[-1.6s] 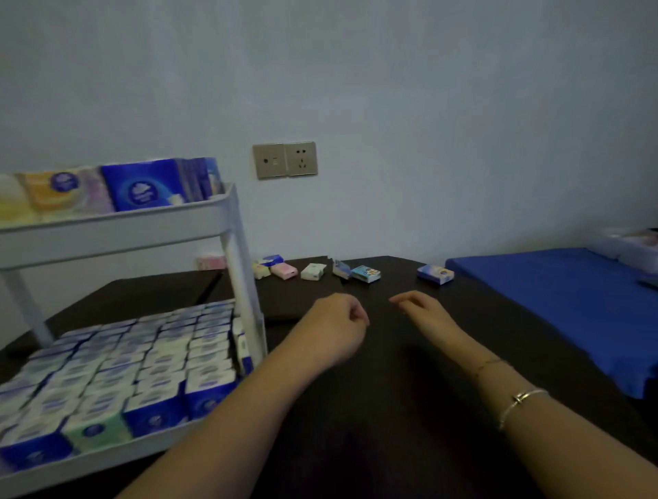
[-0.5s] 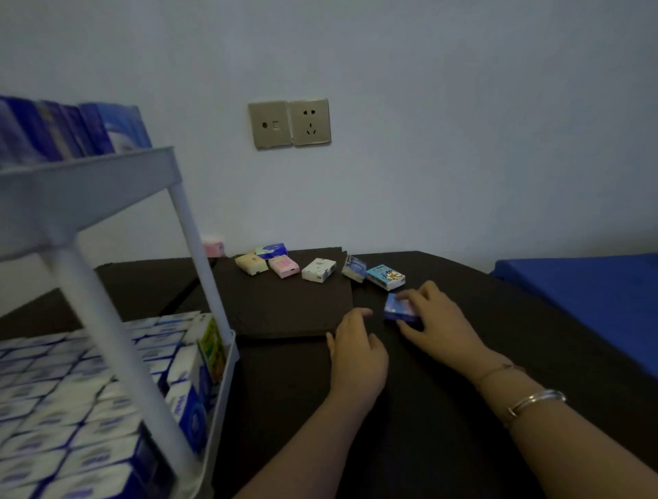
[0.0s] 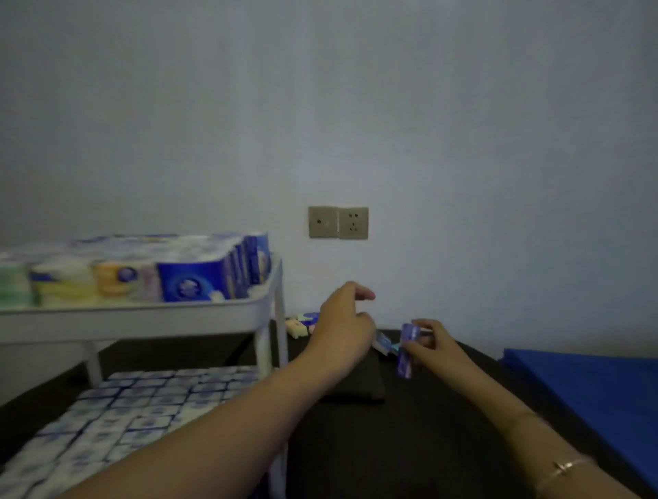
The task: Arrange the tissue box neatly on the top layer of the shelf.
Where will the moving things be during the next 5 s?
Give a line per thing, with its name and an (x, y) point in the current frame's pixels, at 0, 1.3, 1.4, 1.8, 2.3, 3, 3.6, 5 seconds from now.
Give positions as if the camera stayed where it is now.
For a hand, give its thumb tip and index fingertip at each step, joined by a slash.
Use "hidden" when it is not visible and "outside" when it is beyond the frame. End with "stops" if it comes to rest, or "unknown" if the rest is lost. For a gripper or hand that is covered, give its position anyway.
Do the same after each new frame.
blue-purple tissue pack: (407, 350) (252, 253) (252, 253) (252, 253) (252, 253) (252, 253) (252, 253) hidden
dark blue Vinda tissue pack: (309, 319) (309, 319) (309, 319) (309, 319) (309, 319) (343, 334) (391, 322) hidden
blue tissue pack with yellow motif: (381, 343) (381, 343) (381, 343) (381, 343) (376, 339) (396, 363) (417, 482) hidden
light blue cartoon tissue pack: (396, 350) (396, 350) (396, 350) (402, 341) (417, 357) (440, 380) outside outside
left hand: (357, 312)/(376, 292) (344, 245)/(358, 247) (365, 267)/(370, 271) (359, 326)/(348, 318) (331, 317)/(312, 306) (344, 340)/(335, 320) (401, 343)/(384, 288) (13, 307)/(17, 257)
right hand: (400, 343)/(407, 321) (386, 293)/(373, 281) (413, 314)/(401, 303) (396, 335)/(391, 329) (361, 334)/(364, 325) (385, 361)/(388, 336) (379, 491)/(405, 442) (257, 376)/(295, 338)

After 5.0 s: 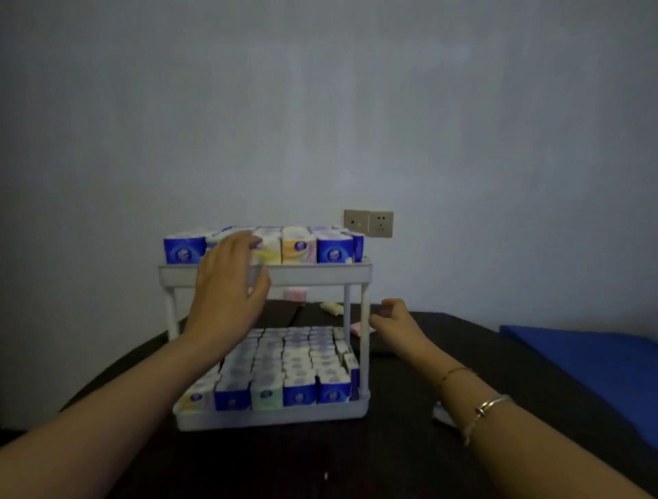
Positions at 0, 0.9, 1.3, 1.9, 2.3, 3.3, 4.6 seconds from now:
blue tissue pack with yellow motif: hidden (454, 415) (362, 438) (285, 407) (210, 363) (205, 387) (197, 394)
light blue cartoon tissue pack: (444, 415) (444, 415) (444, 415) (444, 415) (444, 415) (444, 415) (239, 374)
white two-tier shelf with tissue packs: (269, 329) (280, 319) (295, 326) (307, 328) stops
left hand: (264, 267)/(260, 240) (216, 403)/(196, 403) (234, 414)/(211, 419) (198, 399)/(212, 395) (202, 393)/(207, 377) (216, 393)/(207, 363) (225, 410)/(213, 405)
right hand: (367, 319)/(381, 300) (414, 423)/(430, 402) (347, 454)/(361, 423) (292, 377)/(287, 392) (219, 335)/(222, 353) (207, 367)/(219, 366) (252, 346)/(254, 350)

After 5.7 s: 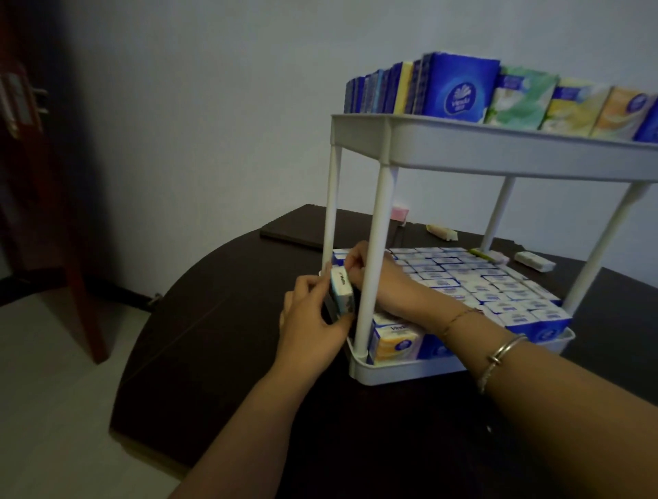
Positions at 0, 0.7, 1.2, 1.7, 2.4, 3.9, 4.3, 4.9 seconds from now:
white tissue pack: (535, 261) (535, 261) (535, 261) (535, 261) (529, 265) (361, 290) (354, 301) (353, 302)
pale pink tissue pack: (497, 257) (497, 257) (497, 257) (519, 256) (501, 259) (323, 314) stops
left hand: (355, 306)/(338, 260) (322, 282)/(334, 271) (547, 317)/(580, 318) (542, 253)/(539, 250) (520, 258)/(503, 244) (349, 330)/(344, 323) (341, 312)/(345, 313) (347, 323)/(344, 317)
right hand: (333, 274)/(342, 266) (392, 254)/(393, 250) outside (574, 274)/(572, 261) (532, 269)/(540, 257) (374, 290)/(360, 272) (364, 305)/(360, 292) (365, 300)/(351, 285)

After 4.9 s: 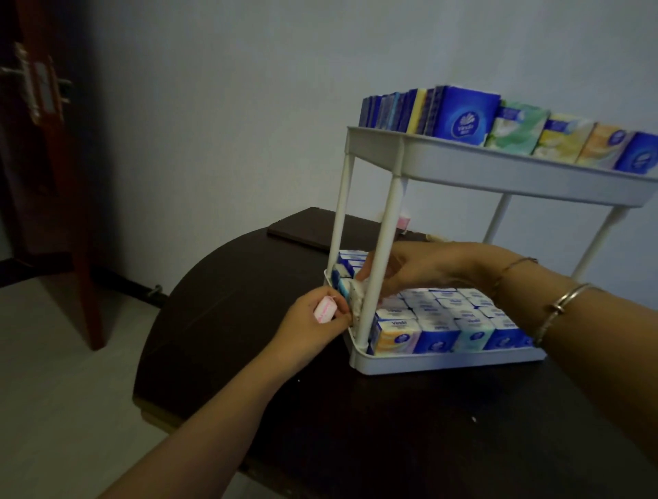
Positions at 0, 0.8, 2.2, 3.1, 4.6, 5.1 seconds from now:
white tissue pack: (357, 298) (355, 315) hidden hidden hidden hidden
pale pink tissue pack: (325, 309) (319, 303) (364, 118) (375, 124) hidden hidden
left hand: (350, 317)/(348, 311) (337, 302)/(343, 298) (379, 41)/(383, 57) (406, 34)/(383, 34) (450, 237)/(444, 223) (456, 244)/(450, 241)
right hand: (369, 297)/(357, 282) (362, 305)/(352, 299) (382, 96)/(373, 110) (426, 76)/(413, 92) (481, 251)/(477, 241) (472, 261)/(470, 245)

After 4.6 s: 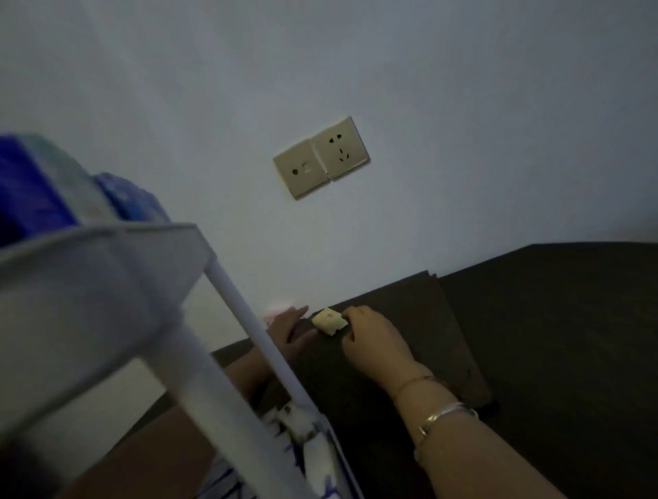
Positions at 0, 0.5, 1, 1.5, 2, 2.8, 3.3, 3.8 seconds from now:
yellow tissue pack: (329, 321) (329, 325) (331, 340) (455, 412) hidden outside outside outside
left hand: (313, 327)/(305, 306) (337, 321)/(324, 325) (335, 348)/(333, 349) (219, 409)/(232, 412) unknown
right hand: (347, 332)/(343, 312) (350, 350)/(343, 320) (334, 345)/(323, 321) (455, 425)/(454, 388) unknown

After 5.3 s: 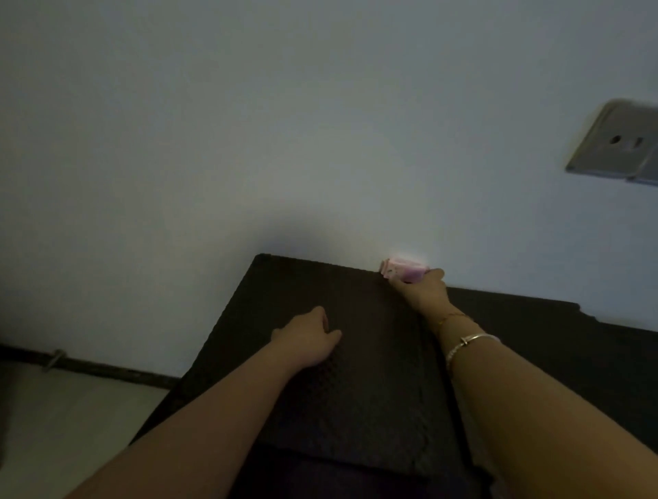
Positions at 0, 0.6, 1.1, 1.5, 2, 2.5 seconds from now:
pink patterned tissue pack: (404, 270) (397, 264) (436, 276) hidden hidden hidden
left hand: (342, 332)/(329, 327) (342, 336)/(324, 319) (351, 341)/(331, 308) unknown
right hand: (390, 279)/(423, 274) (387, 268)/(417, 267) (434, 277)/(443, 282) unknown

